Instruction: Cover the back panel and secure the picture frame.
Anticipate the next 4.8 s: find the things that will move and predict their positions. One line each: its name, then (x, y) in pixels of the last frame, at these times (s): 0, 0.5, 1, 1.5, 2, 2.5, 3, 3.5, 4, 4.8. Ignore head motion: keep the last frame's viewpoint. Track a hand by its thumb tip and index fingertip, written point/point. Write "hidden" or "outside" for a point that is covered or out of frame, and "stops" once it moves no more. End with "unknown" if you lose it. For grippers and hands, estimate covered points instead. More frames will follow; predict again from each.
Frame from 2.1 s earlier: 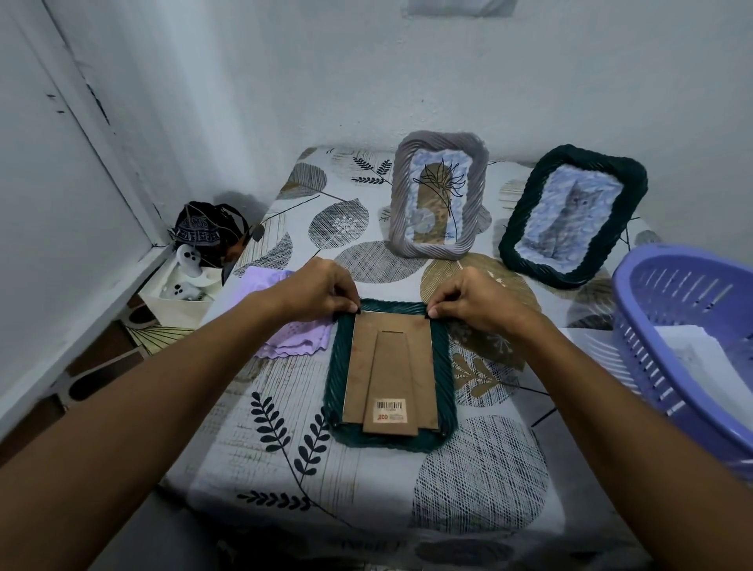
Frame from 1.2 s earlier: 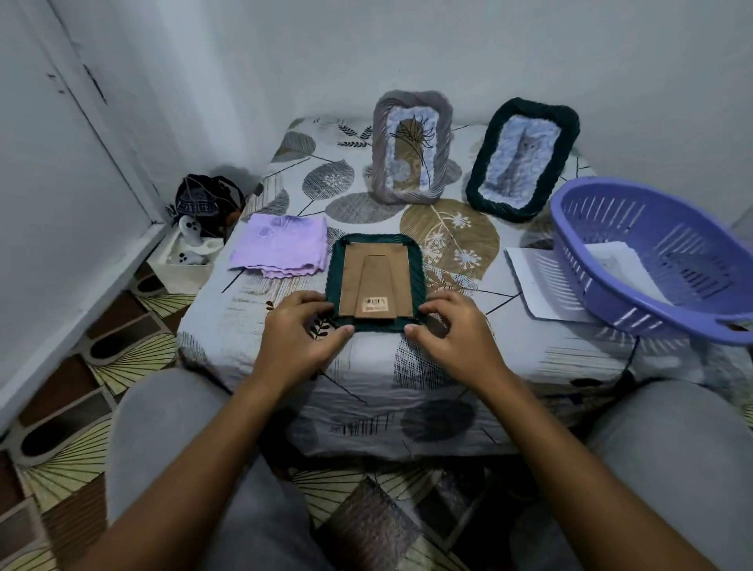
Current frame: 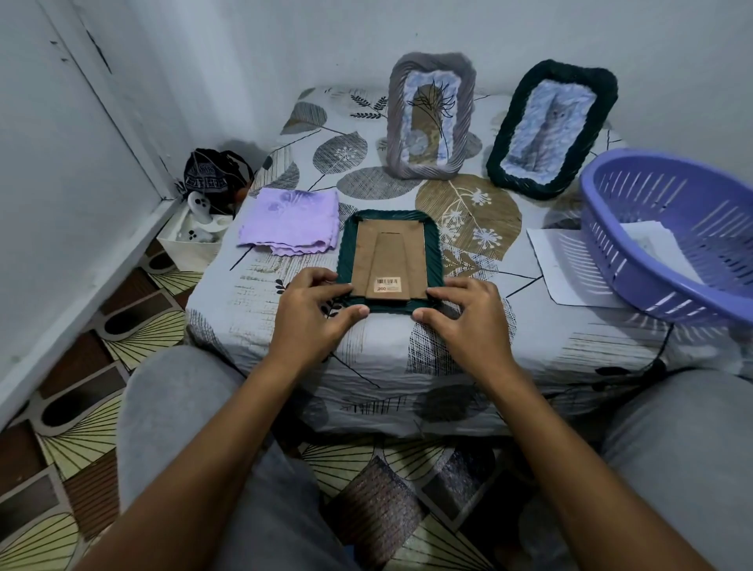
green picture frame with rose drawing: (389, 261) (389, 261) (390, 261) (390, 260) (389, 260) (390, 261) (389, 261) (391, 260) (407, 231) (456, 180)
left hand: (363, 308)/(347, 284) (365, 307)/(350, 291) (366, 307)/(352, 290) (364, 308)/(353, 290) (365, 308)/(349, 288) (365, 307)/(351, 291) (365, 306)/(351, 293) (360, 243)/(353, 240) (370, 215)/(372, 222) (401, 133)/(412, 141)
right hand: (415, 308)/(430, 282) (416, 309)/(426, 284) (417, 308)/(426, 285) (418, 308)/(425, 286) (416, 308)/(431, 284) (418, 310)/(426, 287) (418, 309)/(425, 286) (448, 251)/(445, 242) (447, 220)/(447, 210) (458, 115)/(453, 128)

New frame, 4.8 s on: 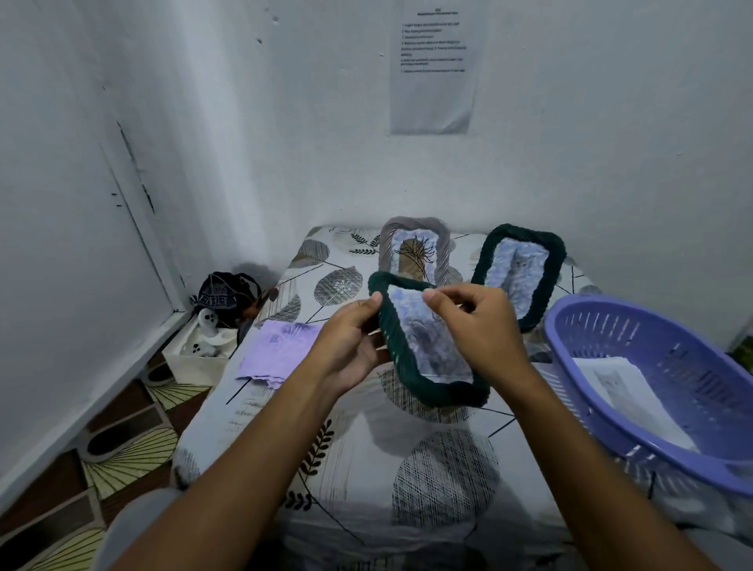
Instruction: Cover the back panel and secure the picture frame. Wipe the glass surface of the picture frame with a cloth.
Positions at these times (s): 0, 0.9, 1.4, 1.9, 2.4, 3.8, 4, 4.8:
green picture frame with rose drawing: (428, 339) (420, 391) (422, 394) (422, 397) (421, 396) (420, 399) (422, 395) (422, 404)
lilac cleaning cloth: (279, 351) (279, 351) (279, 351) (279, 351) (279, 351) (429, 330) (479, 328) (443, 351)
left hand: (383, 296)/(393, 299) (374, 354)/(381, 366) (379, 339)/(380, 364) (388, 343)/(380, 374) (372, 350)/(372, 356) (350, 304)/(378, 320) (399, 331)/(412, 345) (402, 445)/(389, 356)
right hand: (425, 291)/(424, 297) (458, 385)/(453, 370) (456, 385)/(456, 382) (457, 388)/(462, 384) (449, 371)/(452, 370) (435, 300)/(432, 307) (469, 298)/(479, 317) (397, 364)/(403, 357)

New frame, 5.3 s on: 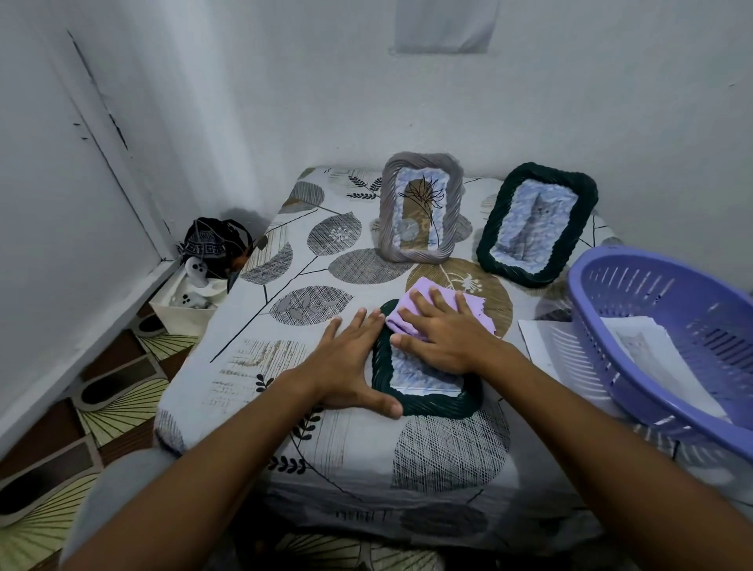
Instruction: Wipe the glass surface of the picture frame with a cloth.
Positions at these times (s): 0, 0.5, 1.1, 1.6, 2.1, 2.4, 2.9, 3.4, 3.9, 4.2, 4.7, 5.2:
lilac cleaning cloth: (442, 312) (439, 324) (439, 330) (439, 330) (441, 372) (461, 373) (480, 348) (488, 343) (496, 376) (486, 375) (446, 374) (446, 331)
left hand: (405, 412)/(388, 311) (398, 411)/(387, 311) (398, 413)/(386, 313) (399, 413)/(387, 313) (398, 414)/(384, 313) (400, 412)/(389, 313) (399, 412)/(390, 314) (400, 414)/(390, 314) (400, 414)/(389, 314) (394, 424)/(388, 314) (382, 438)/(388, 317) (381, 435)/(389, 317)
right hand: (393, 337)/(400, 304) (391, 359)/(396, 324) (398, 365)/(394, 332) (390, 365)/(394, 328) (407, 412)/(391, 380) (435, 410)/(420, 384) (444, 361)/(438, 348) (449, 363)/(443, 344) (458, 404)/(445, 383) (443, 410)/(431, 388) (401, 392)/(389, 370) (402, 330)/(409, 308)

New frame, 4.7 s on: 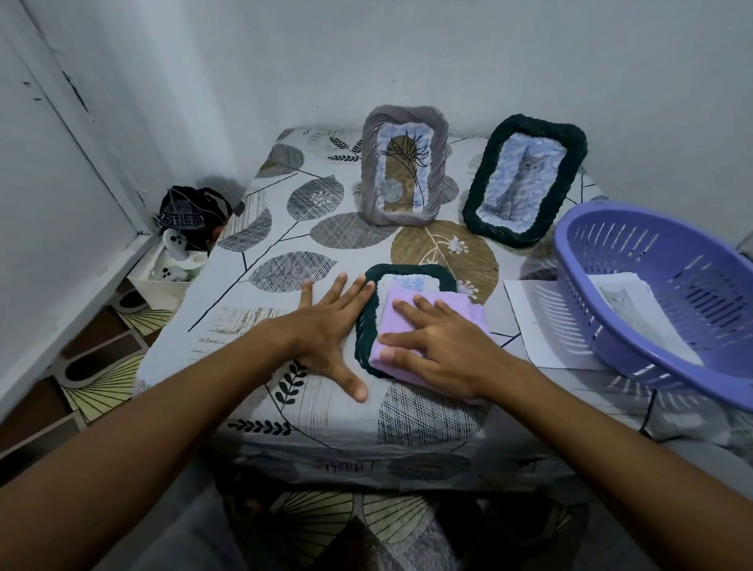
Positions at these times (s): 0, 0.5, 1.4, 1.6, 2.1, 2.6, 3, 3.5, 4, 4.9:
lilac cleaning cloth: (429, 333) (431, 292) (433, 311) (444, 334) (438, 289) (456, 320) (451, 296) (467, 300) (460, 332) (453, 310)
left hand: (367, 399)/(372, 280) (366, 396)/(372, 280) (369, 393)/(372, 281) (370, 392)/(372, 279) (368, 393)/(374, 281) (380, 376)/(373, 280) stops
right hand: (384, 352)/(373, 333) (385, 292)/(393, 271) (388, 342)/(385, 313) (400, 372)/(394, 335) (380, 301)/(393, 275) (409, 331)/(409, 300) (395, 300)/(406, 275) (413, 301)/(425, 277) (402, 365)/(414, 312) (391, 309)/(414, 278)

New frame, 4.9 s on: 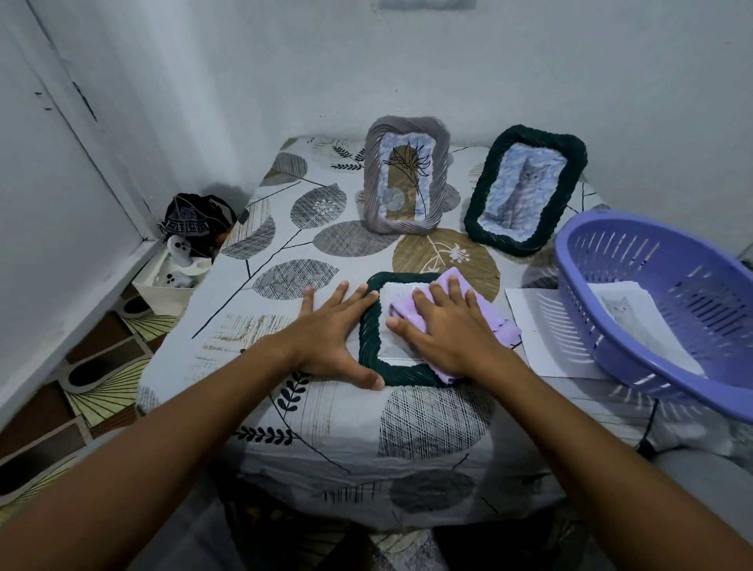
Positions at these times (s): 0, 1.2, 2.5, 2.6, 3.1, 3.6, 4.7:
lilac cleaning cloth: (454, 318) (456, 374) (445, 356) (435, 352) (431, 336) (440, 324) (438, 310)
right hand: (393, 317)/(416, 286) (406, 389)/(401, 341) (396, 367)/(389, 325) (388, 369)/(379, 329) (380, 345)/(381, 307) (388, 343)/(393, 307) (368, 320)/(377, 294)

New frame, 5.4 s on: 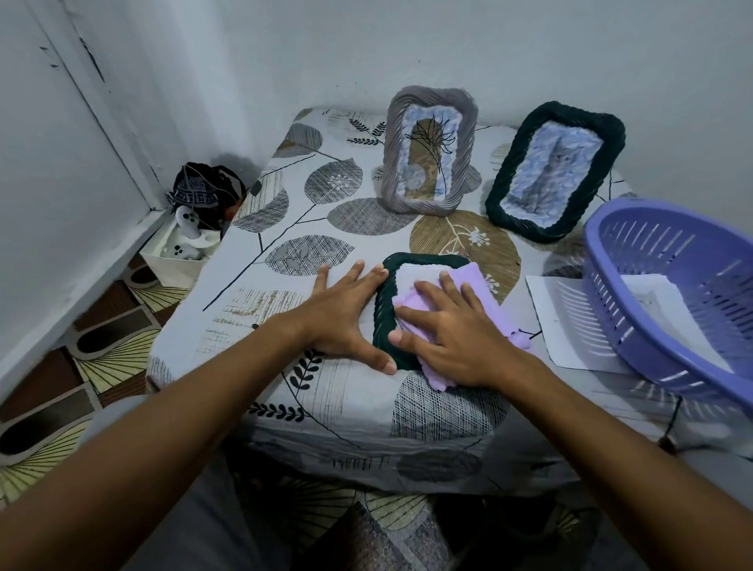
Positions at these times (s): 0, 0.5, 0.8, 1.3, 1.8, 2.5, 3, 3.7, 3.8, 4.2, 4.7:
lilac cleaning cloth: (459, 321) (453, 299) (460, 327) (458, 312) (463, 343) (492, 350) (508, 351) (517, 323) (516, 314) (526, 347) (512, 330)
right hand: (393, 333)/(391, 304) (389, 307)/(395, 280) (393, 345)/(390, 311) (396, 322)/(394, 291) (405, 367)/(390, 336) (446, 359)/(427, 347) (452, 361)/(438, 348) (462, 308)/(454, 300) (465, 299)/(452, 292) (468, 357)/(451, 344) (463, 331)/(446, 317)

